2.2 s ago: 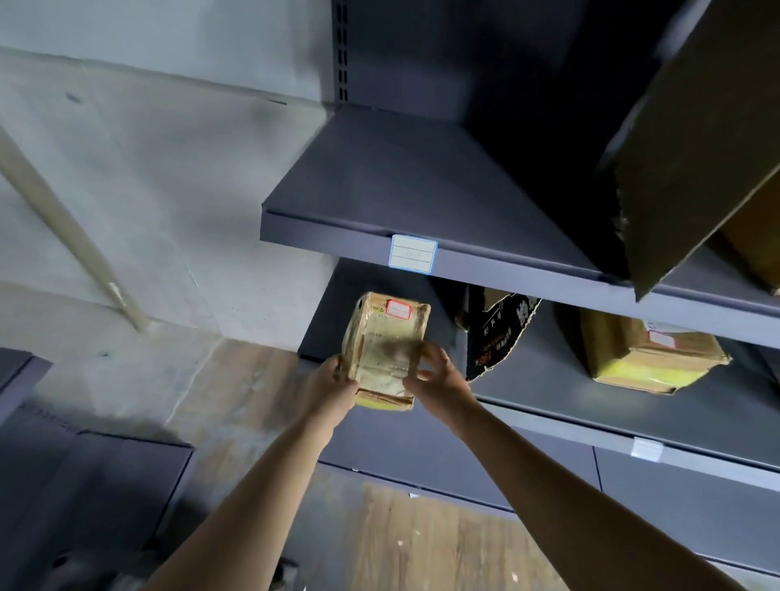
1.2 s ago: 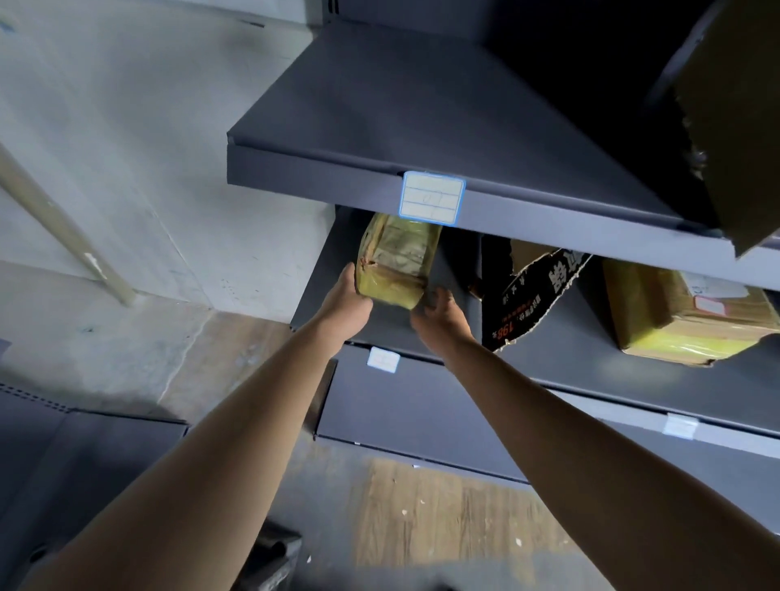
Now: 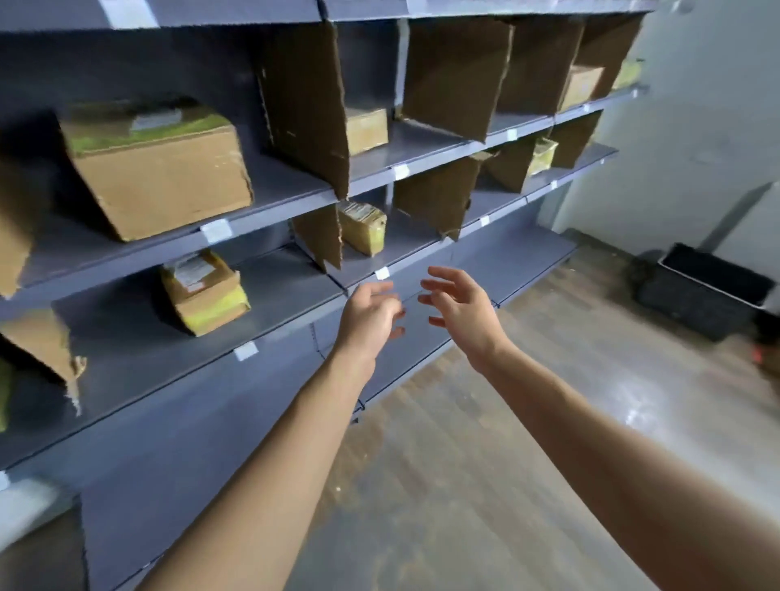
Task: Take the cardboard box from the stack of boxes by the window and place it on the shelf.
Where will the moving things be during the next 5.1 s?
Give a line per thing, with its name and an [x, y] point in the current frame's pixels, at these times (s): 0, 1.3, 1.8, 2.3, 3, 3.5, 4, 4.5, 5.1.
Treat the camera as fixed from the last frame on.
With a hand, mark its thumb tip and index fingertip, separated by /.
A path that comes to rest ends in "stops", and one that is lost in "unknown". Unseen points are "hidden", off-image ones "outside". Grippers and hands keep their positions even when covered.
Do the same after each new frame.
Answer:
left hand: [392, 302]/[393, 284] outside outside outside outside outside outside outside outside
right hand: [438, 294]/[425, 274] outside outside outside outside outside outside outside outside

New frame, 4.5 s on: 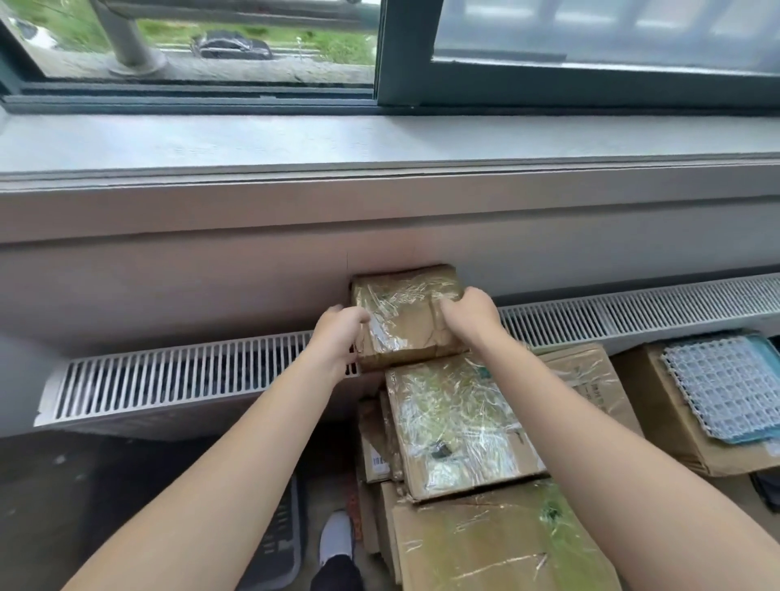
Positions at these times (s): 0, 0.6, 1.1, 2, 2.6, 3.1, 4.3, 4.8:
dented cardboard box with orange tape: [408, 317] [413, 318] [443, 378] outside hidden hidden hidden hidden
left hand: [367, 318]/[345, 306] [356, 306]/[353, 324] [394, 411]/[402, 404] unknown
right hand: [446, 299]/[463, 297] [497, 262]/[491, 290] [574, 308]/[515, 334] outside unknown

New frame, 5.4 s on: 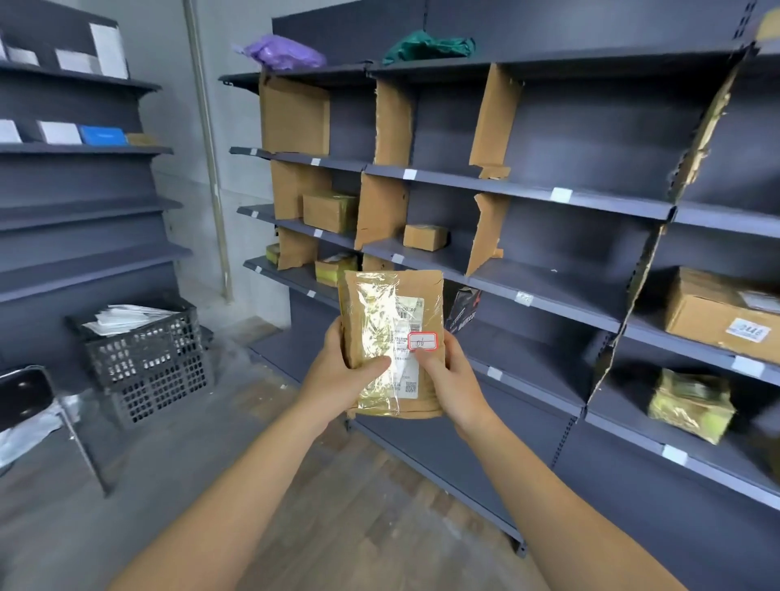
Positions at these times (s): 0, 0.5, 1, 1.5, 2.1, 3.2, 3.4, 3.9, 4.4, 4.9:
dented cardboard box with orange tape: [394, 344] [360, 260] [320, 239] [226, 192] [197, 180] [221, 146] [222, 137] [236, 127] [247, 136] [261, 137]
left hand: [387, 356]/[355, 312] [354, 266]/[331, 242] [315, 243]/[297, 229] [219, 206]/[207, 191] [194, 195]/[183, 180] [217, 156]/[212, 150] [219, 147]/[217, 141] [234, 134]/[238, 132] [248, 136]/[246, 137] [259, 137]/[259, 135]
right hand: [415, 346]/[422, 324] [374, 264]/[380, 252] [333, 242]/[339, 236] [241, 197]/[247, 191] [210, 185]/[216, 180] [226, 146]/[236, 143] [230, 138]/[237, 136] [243, 135]/[252, 131] [259, 125]/[265, 132] [271, 126]/[281, 135]

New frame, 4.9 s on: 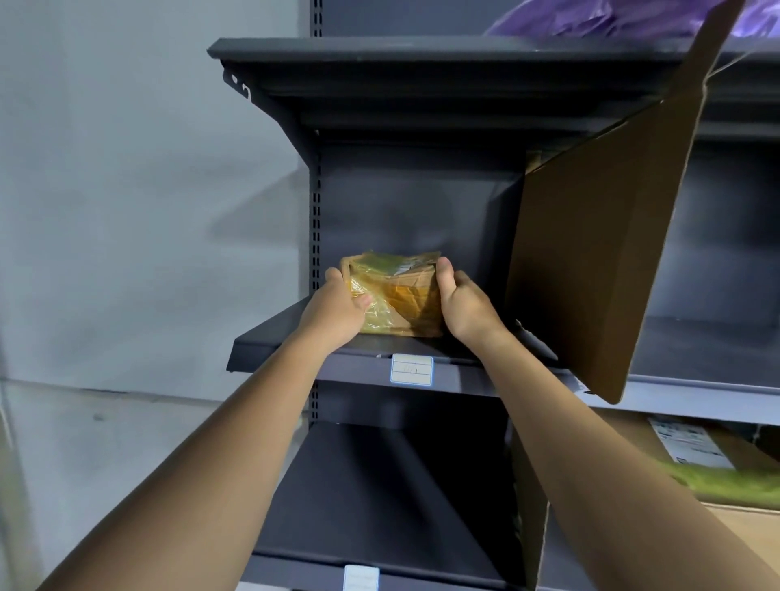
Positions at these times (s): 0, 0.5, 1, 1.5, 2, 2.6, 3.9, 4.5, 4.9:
dented cardboard box with orange tape: [394, 295] [392, 293] [415, 300] hidden hidden hidden hidden hidden hidden
left hand: [367, 291]/[345, 282] [360, 315]/[354, 290] [515, 447]/[530, 426] outside unknown
right hand: [443, 255]/[440, 276] [464, 280]/[458, 276] [578, 415]/[543, 405] unknown

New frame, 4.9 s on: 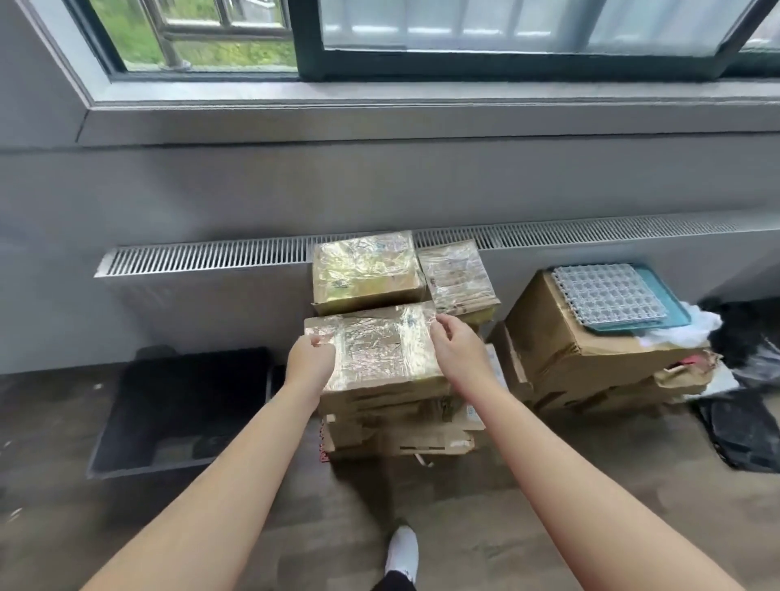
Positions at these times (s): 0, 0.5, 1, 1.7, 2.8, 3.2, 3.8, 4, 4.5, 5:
long taped cardboard box with white label: [378, 356] [371, 361] [366, 365] [332, 353] [304, 296] [259, 286] outside outside outside hidden
left hand: [324, 348]/[314, 331] [317, 359]/[315, 359] [293, 351]/[299, 362] [213, 339]/[232, 340] [175, 329]/[136, 285] [171, 392]/[167, 329] outside outside unknown
right hand: [436, 320]/[438, 309] [428, 324]/[440, 319] [433, 324]/[439, 334] [381, 298]/[406, 311] [336, 273]/[372, 274] [207, 214]/[243, 170] outside outside unknown

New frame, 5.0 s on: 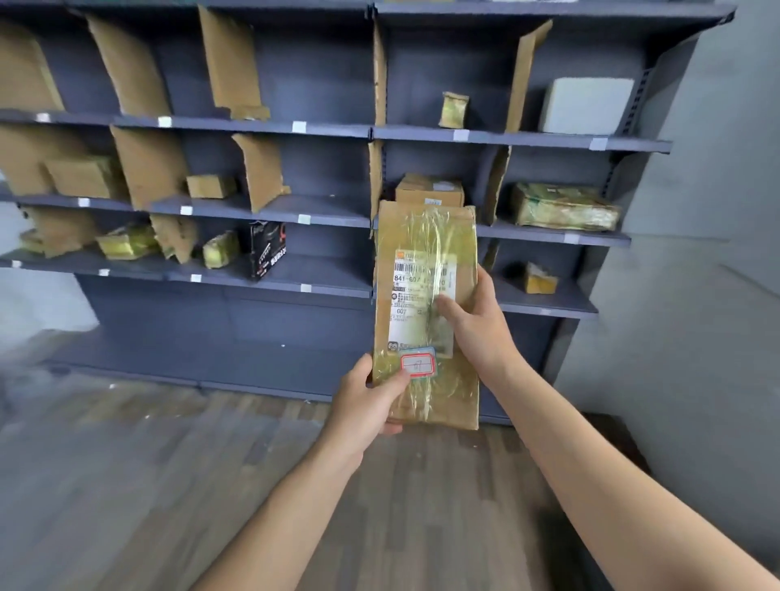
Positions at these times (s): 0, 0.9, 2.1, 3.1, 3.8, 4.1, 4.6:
long taped cardboard box with white label: [425, 314] [65, 276] outside outside outside outside outside
left hand: [407, 365]/[404, 353] [38, 322]/[45, 313] outside outside outside outside outside
right hand: [439, 295]/[458, 261] [77, 255]/[99, 225] outside outside outside outside outside

